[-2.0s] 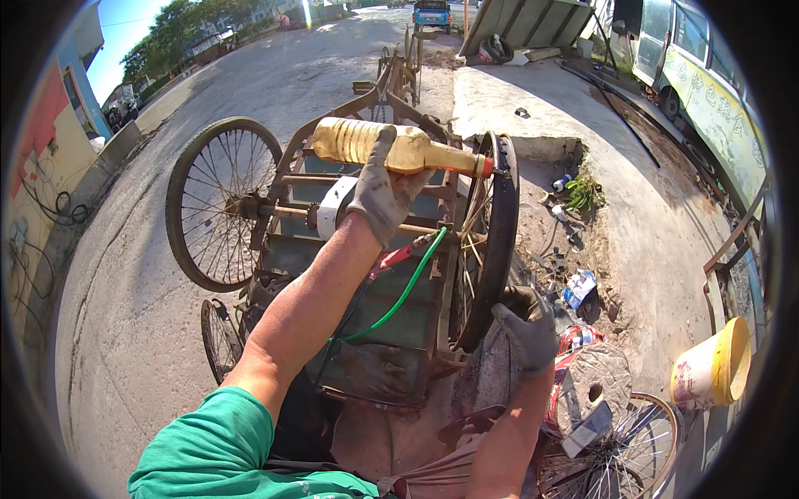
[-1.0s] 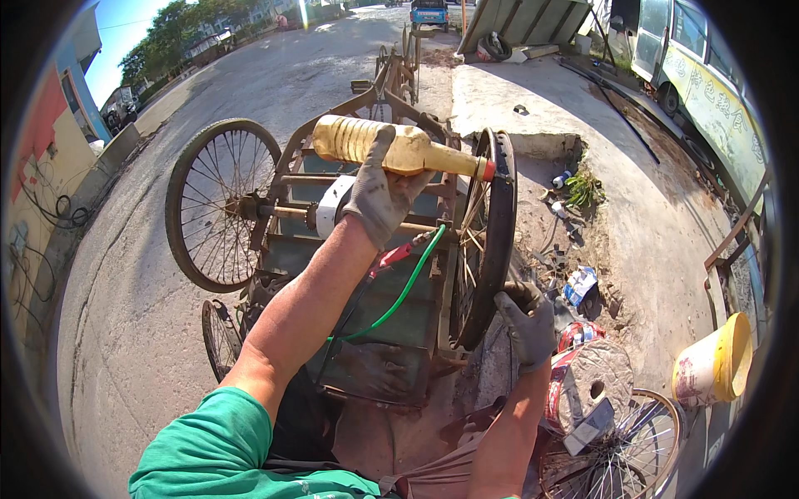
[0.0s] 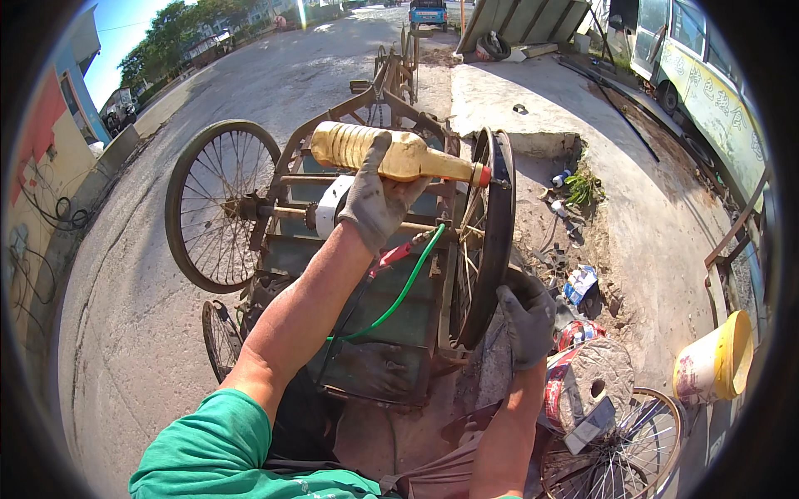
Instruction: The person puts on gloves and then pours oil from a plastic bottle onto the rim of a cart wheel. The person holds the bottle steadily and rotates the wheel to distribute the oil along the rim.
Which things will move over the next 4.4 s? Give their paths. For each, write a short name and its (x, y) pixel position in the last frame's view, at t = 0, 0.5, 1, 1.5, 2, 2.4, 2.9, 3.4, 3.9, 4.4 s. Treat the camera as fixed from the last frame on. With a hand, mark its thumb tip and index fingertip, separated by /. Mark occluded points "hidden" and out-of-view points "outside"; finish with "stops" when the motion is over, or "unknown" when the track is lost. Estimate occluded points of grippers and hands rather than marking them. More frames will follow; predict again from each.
right hand: (501, 289)/(503, 275) (500, 291)/(503, 273) (500, 290)/(504, 272) (500, 289)/(505, 274) (502, 289)/(505, 270) (502, 289)/(505, 271) (499, 294)/(503, 282) (489, 313)/(504, 304) (488, 304)/(499, 298) (493, 299)/(504, 292)

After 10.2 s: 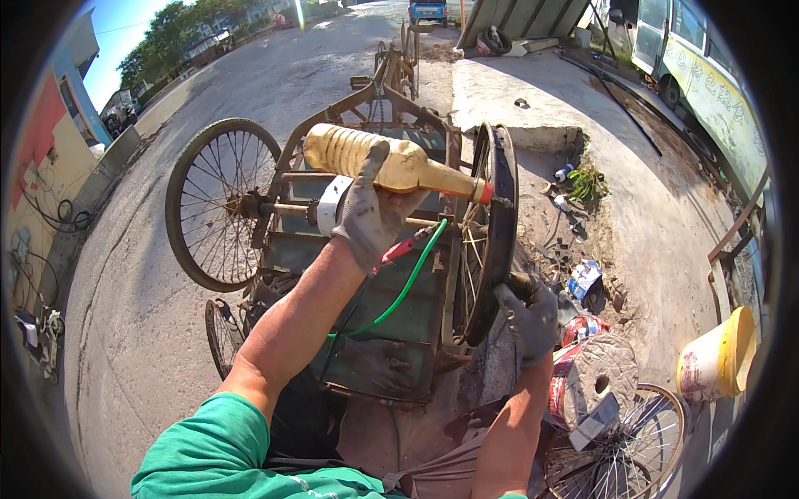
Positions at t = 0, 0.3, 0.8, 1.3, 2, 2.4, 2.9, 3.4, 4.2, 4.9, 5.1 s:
yellowish plastic oil bottle with red cap: (395, 163) (395, 163) (395, 163) (393, 165) (395, 173) (393, 171) (393, 171) (379, 218) (354, 290) stops
left hand: (380, 147)/(397, 148) (381, 146)/(397, 147) (380, 147)/(398, 149) (378, 148)/(398, 150) (379, 155)/(401, 158) (378, 154)/(401, 158) (378, 153)/(397, 155) (355, 198)/(385, 200) (323, 274)/(355, 273) stops
right hand: (500, 291)/(504, 281) (503, 304)/(511, 295) (502, 302)/(506, 297) (503, 291)/(502, 284) (504, 288)/(508, 277) (504, 293)/(511, 282) (503, 298)/(508, 289) (516, 315)/(515, 299) (525, 329)/(524, 316) (523, 348)/(521, 332) (531, 338)/(529, 324)

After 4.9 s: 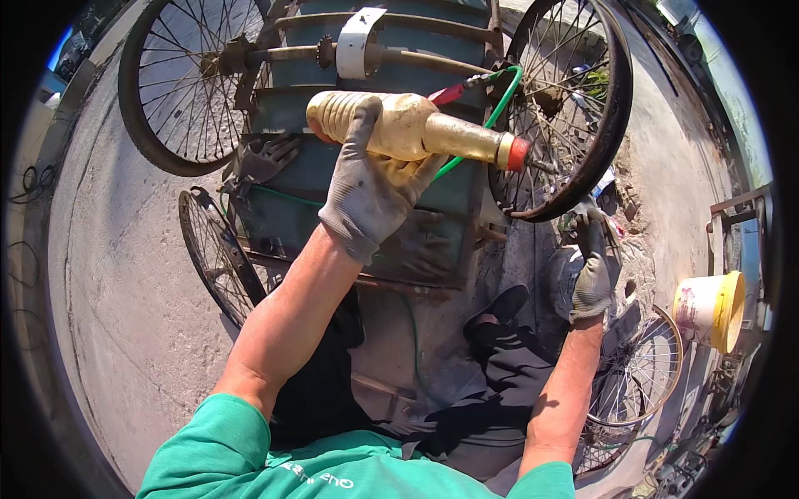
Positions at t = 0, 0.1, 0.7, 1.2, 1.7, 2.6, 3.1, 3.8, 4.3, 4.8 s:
yellowish plastic oil bottle with red cap: (409, 127) (403, 130) (399, 118) (418, 138) (426, 136) (401, 129) (456, 193) (590, 330) (556, 351) (564, 339)
left hand: (365, 103)/(407, 107) (364, 105)/(404, 111) (371, 101)/(397, 108) (406, 125)/(426, 137) (423, 127)/(440, 137) (381, 110)/(414, 117) (410, 163)/(455, 172) (531, 276)/(542, 293) (525, 281)/(531, 285) (470, 202)/(475, 224)
right hand: (590, 229)/(586, 210) (598, 218)/(591, 203) (611, 217)/(605, 186) (608, 233)/(605, 205) (585, 229)/(582, 213) (594, 220)/(601, 208) (498, 267)/(541, 192) (584, 342)/(601, 335) (561, 357)/(560, 365) (548, 354)/(551, 355)

